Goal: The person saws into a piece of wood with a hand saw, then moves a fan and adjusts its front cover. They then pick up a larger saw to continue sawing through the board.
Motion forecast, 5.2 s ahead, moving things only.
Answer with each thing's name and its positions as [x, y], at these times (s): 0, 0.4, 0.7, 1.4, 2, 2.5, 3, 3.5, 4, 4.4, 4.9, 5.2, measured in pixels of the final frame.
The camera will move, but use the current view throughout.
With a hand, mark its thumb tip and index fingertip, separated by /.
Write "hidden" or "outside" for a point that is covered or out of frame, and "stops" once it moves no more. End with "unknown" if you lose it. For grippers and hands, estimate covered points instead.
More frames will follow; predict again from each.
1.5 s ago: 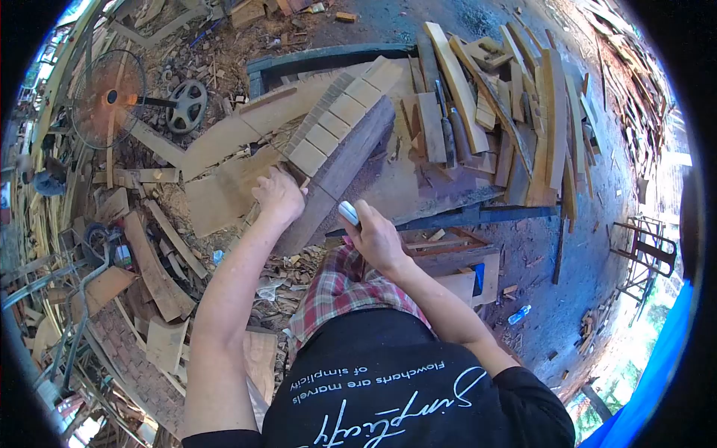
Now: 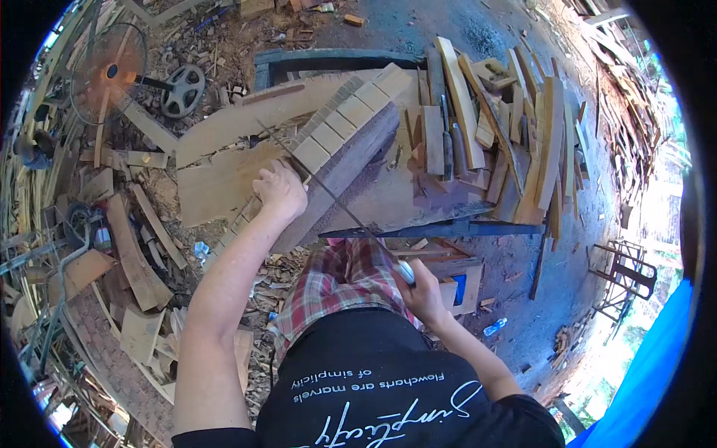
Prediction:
hand saw with long narrow blade: [332, 196] [318, 185] [305, 171] [329, 193] [326, 167] [311, 171] [297, 157] [292, 157] [296, 162] [291, 154] [298, 163] [289, 155]
left hand: [301, 187]/[279, 171] [300, 190]/[278, 173] [300, 189]/[276, 171] [294, 187]/[278, 173] [291, 162]/[279, 157] [278, 160]/[278, 169] [274, 159]/[276, 170] [273, 155]/[265, 160] [271, 161]/[264, 158] stops
right hand: [389, 269]/[398, 258] [377, 263]/[390, 255] [354, 232]/[366, 225] [390, 270]/[400, 264] [381, 240]/[392, 237] [370, 239]/[382, 235] [355, 219]/[366, 218] [346, 213]/[360, 211] [355, 221]/[368, 217] [342, 207]/[354, 204] [360, 223]/[372, 221] [350, 213]/[361, 213]

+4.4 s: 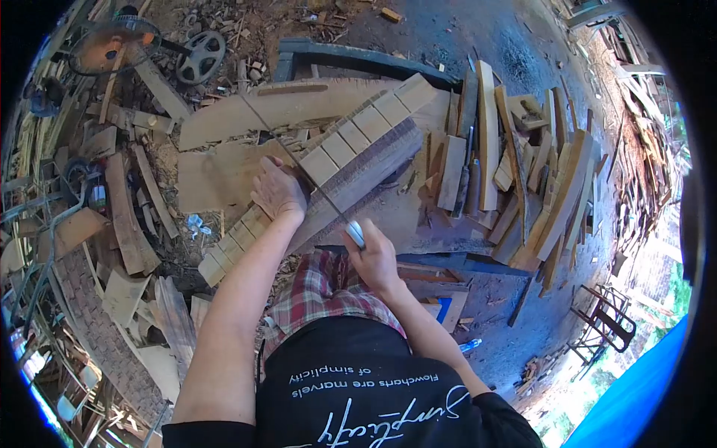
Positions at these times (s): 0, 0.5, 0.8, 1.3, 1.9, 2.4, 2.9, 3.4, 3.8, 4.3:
hand saw with long narrow blade: [303, 169] [309, 178] [300, 168] [297, 164] [323, 193] [320, 190] [324, 190] [317, 181] [327, 195] [317, 183]
right hand: [347, 234]/[360, 233] [362, 252]/[374, 253] [354, 241]/[365, 243] [343, 234]/[357, 234] [376, 280]/[387, 276] [376, 275]/[389, 275] [381, 275]/[390, 274] [373, 262]/[385, 260] [384, 280]/[393, 276] [373, 263]/[384, 262]

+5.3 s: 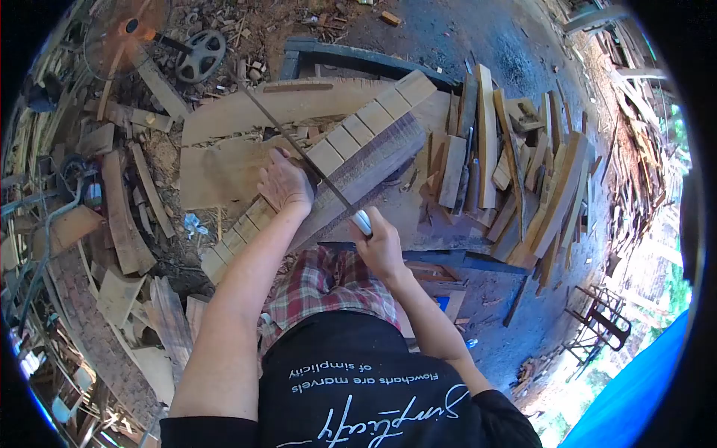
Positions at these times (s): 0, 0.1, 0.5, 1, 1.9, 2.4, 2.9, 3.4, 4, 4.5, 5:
hand saw with long narrow blade: [308, 160] [314, 169] [307, 162] [314, 168] [311, 164] [314, 168] [331, 187] [338, 199] [317, 167] [302, 146] [306, 156]
right hand: [353, 226]/[366, 224] [364, 242]/[376, 240] [352, 226]/[365, 225] [362, 240]/[375, 237] [360, 237]/[371, 233] [366, 246]/[376, 241] [384, 275]/[394, 268] [389, 284]/[398, 280] [367, 246]/[377, 249] [351, 225]/[364, 217] [353, 226]/[367, 217]

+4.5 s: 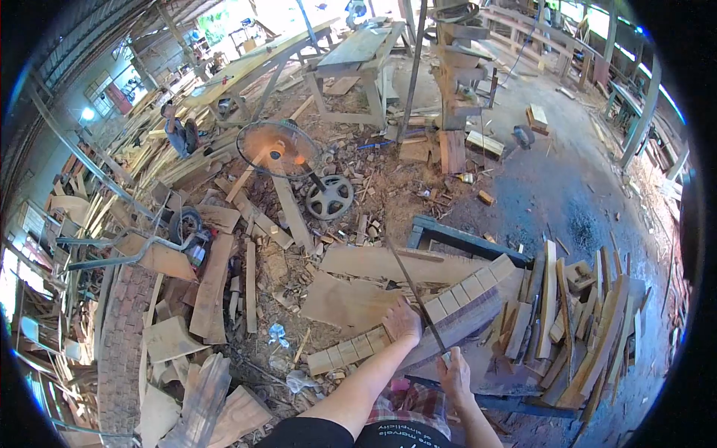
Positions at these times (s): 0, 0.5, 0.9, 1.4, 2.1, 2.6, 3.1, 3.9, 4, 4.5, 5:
hand saw with long narrow blade: [418, 299] [420, 306] [420, 303] [421, 298] [446, 291] stops
left hand: [408, 302]/[403, 303] [407, 304]/[403, 305] [412, 309]/[403, 303] [410, 340]/[405, 313] [416, 341]/[406, 314] [393, 350]/[390, 324] [301, 368]/[295, 352] [258, 357]/[258, 352] [259, 343]/[259, 340] [237, 234]/[238, 235] [267, 132]/[268, 131]
right hand: [439, 360]/[449, 355] [441, 360]/[452, 355] [441, 360]/[452, 355] [441, 358]/[451, 357] [459, 346]/[472, 339] [458, 346]/[473, 321] [418, 334]/[428, 316] [340, 306]/[347, 291] [329, 300]/[334, 285] [282, 244]/[285, 233] [277, 225]/[283, 220]

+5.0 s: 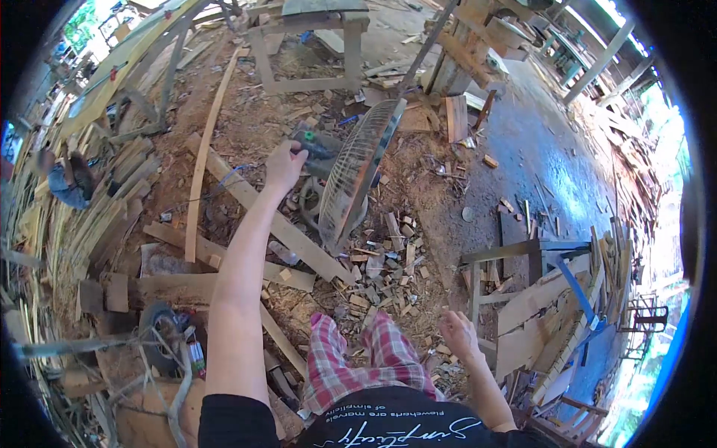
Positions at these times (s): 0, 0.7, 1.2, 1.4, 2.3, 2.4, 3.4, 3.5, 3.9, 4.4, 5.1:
pedestal fan with orange blades: [353, 174] [349, 176] [357, 172] [359, 164] [350, 158] [346, 158] [332, 146] [334, 144] [340, 162] stops
left hand: [302, 151]/[295, 147] [313, 151]/[299, 146] [301, 128]/[291, 135] [303, 132]/[300, 137] [306, 128]/[309, 137] [308, 126]/[309, 135] [304, 127]/[310, 140] [306, 125]/[311, 139] [305, 122]/[307, 136] [235, 111]/[244, 112] [474, 322]/[469, 298]
right hand: [444, 325]/[447, 313] [449, 247]/[450, 238] [425, 155]/[428, 156] [399, 137]/[407, 146] [366, 136]/[380, 149] [361, 134]/[375, 147] [326, 97]/[341, 109] [330, 96]/[345, 109] [414, 187]/[422, 201] [417, 272]/[423, 278] [469, 294]/[440, 302]

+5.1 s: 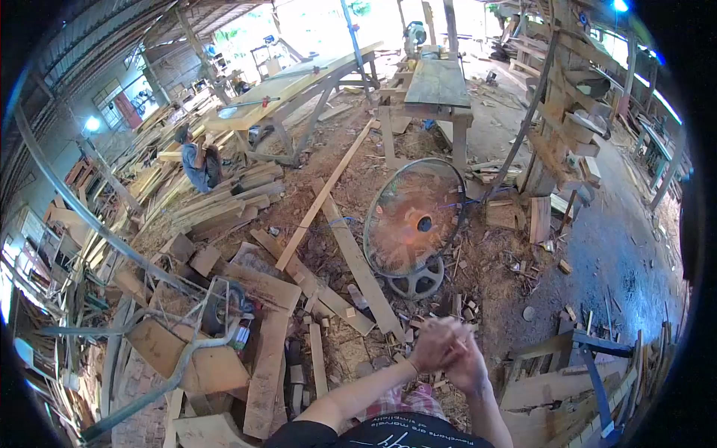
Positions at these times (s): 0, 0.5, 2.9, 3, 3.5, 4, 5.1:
left hand: [464, 347]/[467, 327] outside unknown
right hand: [473, 331]/[446, 329] [470, 431]/[461, 434] [610, 434]/[623, 421] [608, 436]/[625, 420] [601, 440]/[617, 420] [595, 436]/[610, 416] [606, 430]/[605, 430]

